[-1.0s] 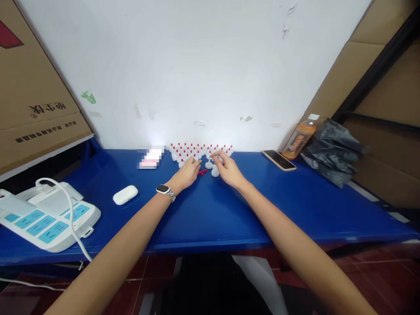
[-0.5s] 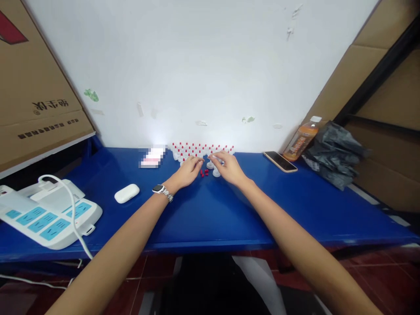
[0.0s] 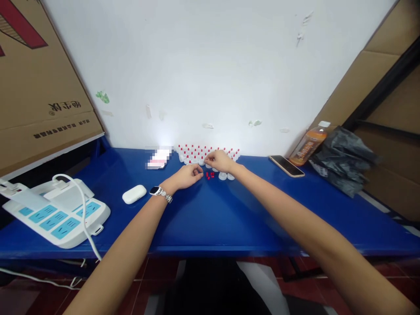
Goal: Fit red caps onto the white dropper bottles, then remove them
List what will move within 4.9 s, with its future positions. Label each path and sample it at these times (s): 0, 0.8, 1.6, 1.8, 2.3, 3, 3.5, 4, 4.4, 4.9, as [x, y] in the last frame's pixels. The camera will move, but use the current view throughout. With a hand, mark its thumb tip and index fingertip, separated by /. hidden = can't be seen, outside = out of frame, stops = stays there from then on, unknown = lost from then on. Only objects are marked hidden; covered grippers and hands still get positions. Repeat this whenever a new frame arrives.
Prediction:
white dropper bottle top: hidden [204, 158] [218, 170] [219, 170] [216, 167] [220, 166] [212, 167] hidden hidden hidden
white dropper bottle top: hidden hidden hidden hidden hidden hidden hidden [205, 160] [197, 164] [212, 166]
left hand: [203, 175]/[203, 174] [202, 177]/[201, 178] [219, 168]/[215, 175] [218, 166]/[215, 175] [214, 161]/[211, 171] [210, 168]/[211, 167] [198, 166]/[197, 168] [188, 163]/[186, 160] [196, 163]/[194, 164] [211, 163]/[208, 171]
right hand: [206, 162]/[206, 164] [204, 154]/[205, 155] [215, 174]/[212, 165] [215, 175]/[212, 165] [217, 163]/[218, 166] [220, 162]/[219, 164] [213, 156]/[212, 157] [205, 156]/[204, 158] [201, 162]/[201, 163] [213, 158]/[213, 164]

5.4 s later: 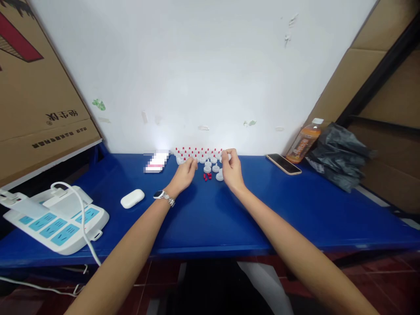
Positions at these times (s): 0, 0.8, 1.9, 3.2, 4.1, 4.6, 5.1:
white dropper bottle top: [228, 157] [215, 165] hidden hidden hidden hidden hidden
white dropper bottle top: hidden hidden [191, 161] [210, 167] [209, 167] [207, 168] [214, 169]
left hand: [197, 158]/[196, 168] [194, 163]/[193, 167] [186, 165]/[186, 170] [209, 166]/[206, 175] [209, 160]/[204, 174] [209, 161]/[207, 172] [214, 168]/[211, 175]
right hand: [222, 152]/[221, 157] [211, 157]/[211, 161] [192, 158]/[192, 159] [208, 160]/[211, 168] [210, 162]/[213, 171] [208, 163]/[210, 171] [214, 164]/[219, 171]

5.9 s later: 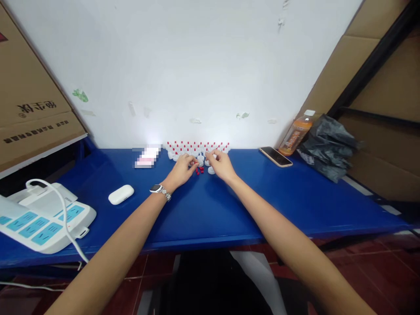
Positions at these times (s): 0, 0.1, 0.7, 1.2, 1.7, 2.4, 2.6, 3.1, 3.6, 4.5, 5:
white dropper bottle top: hidden hidden hidden hidden hidden [193, 153] [198, 151] [197, 147] [199, 160] [216, 153] [210, 161]
left hand: [199, 164]/[198, 166] [200, 167]/[199, 166] [194, 164]/[190, 166] [196, 161]/[193, 163] [192, 159]/[190, 163] [190, 180]/[186, 178] [191, 175]/[189, 175] [190, 166]/[188, 169] [198, 161]/[199, 169] [191, 155]/[189, 164] [191, 159]/[193, 161]
right hand: [206, 152]/[209, 161] [205, 153]/[208, 161] [203, 152]/[204, 162] [196, 157]/[195, 153] [193, 163]/[193, 162] [194, 152]/[192, 153] [197, 147]/[196, 148] [198, 141]/[199, 142] [204, 152]/[199, 157] [213, 152]/[211, 150] [208, 154]/[206, 160]

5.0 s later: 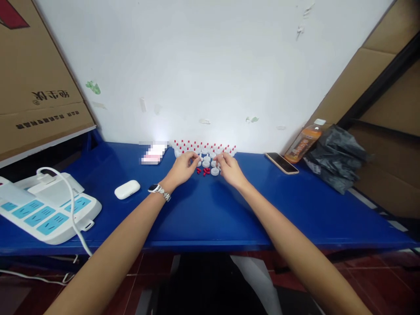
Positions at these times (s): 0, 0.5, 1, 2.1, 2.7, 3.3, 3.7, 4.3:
white dropper bottle top: [219, 162] [197, 161] hidden hidden hidden hidden hidden hidden
white dropper bottle top: hidden hidden [190, 156] [206, 164] [207, 162] [224, 156] [218, 159] [205, 161]
left hand: [200, 159]/[200, 161] [189, 159]/[187, 166] [188, 167]/[187, 171] [204, 162]/[199, 170] [206, 163]/[203, 169] [196, 153]/[194, 165] [208, 167]/[209, 164] [191, 159]/[191, 165]
right hand: [218, 155]/[214, 161] [192, 152]/[193, 159] [189, 152]/[189, 152] [204, 167]/[202, 162] [208, 161]/[204, 165] [220, 154]/[219, 156] [216, 157]/[214, 157] [203, 154]/[201, 161]

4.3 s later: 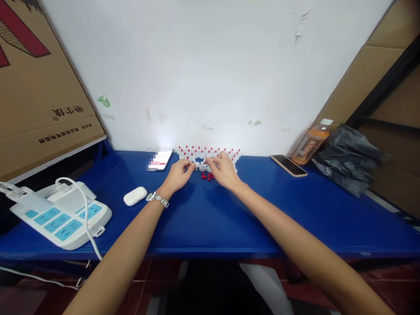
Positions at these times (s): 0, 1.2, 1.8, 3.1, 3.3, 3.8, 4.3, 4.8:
white dropper bottle top: hidden hidden [195, 158] [211, 169] [212, 166] [227, 156] [212, 165] [197, 169]
left hand: [195, 165]/[196, 170] [196, 173]/[194, 170] [193, 169]/[191, 170] [209, 167]/[205, 175] [211, 168]/[207, 177] [197, 155]/[195, 165] [208, 169]/[208, 167] [188, 168]/[188, 173]
right hand: [206, 159]/[205, 166] [202, 159]/[201, 160] [194, 156]/[195, 155] [208, 174]/[204, 161] [212, 172]/[207, 163] [227, 161]/[222, 156] [214, 161]/[212, 163] [200, 167]/[197, 168]

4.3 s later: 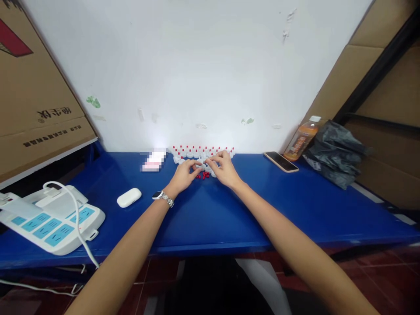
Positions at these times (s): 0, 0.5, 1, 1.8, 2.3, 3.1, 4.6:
white dropper bottle top: [206, 164] [191, 168] [190, 170] hidden hidden hidden hidden
white dropper bottle top: hidden hidden [182, 162] [197, 163] [201, 167] [215, 159] hidden
small red cap: hidden hidden [183, 159] [193, 162] [196, 166] [187, 161] hidden
left hand: [202, 168]/[202, 166] [183, 168]/[182, 173] [175, 175]/[177, 175] [196, 161]/[192, 168] [198, 161]/[198, 171] [187, 156]/[186, 167] [179, 173]/[179, 175]
right hand: [208, 160]/[206, 162] [194, 166]/[191, 168] [182, 161]/[185, 159] [196, 166]/[196, 166] [198, 172]/[197, 170] [210, 161]/[209, 162] [189, 157]/[191, 159]

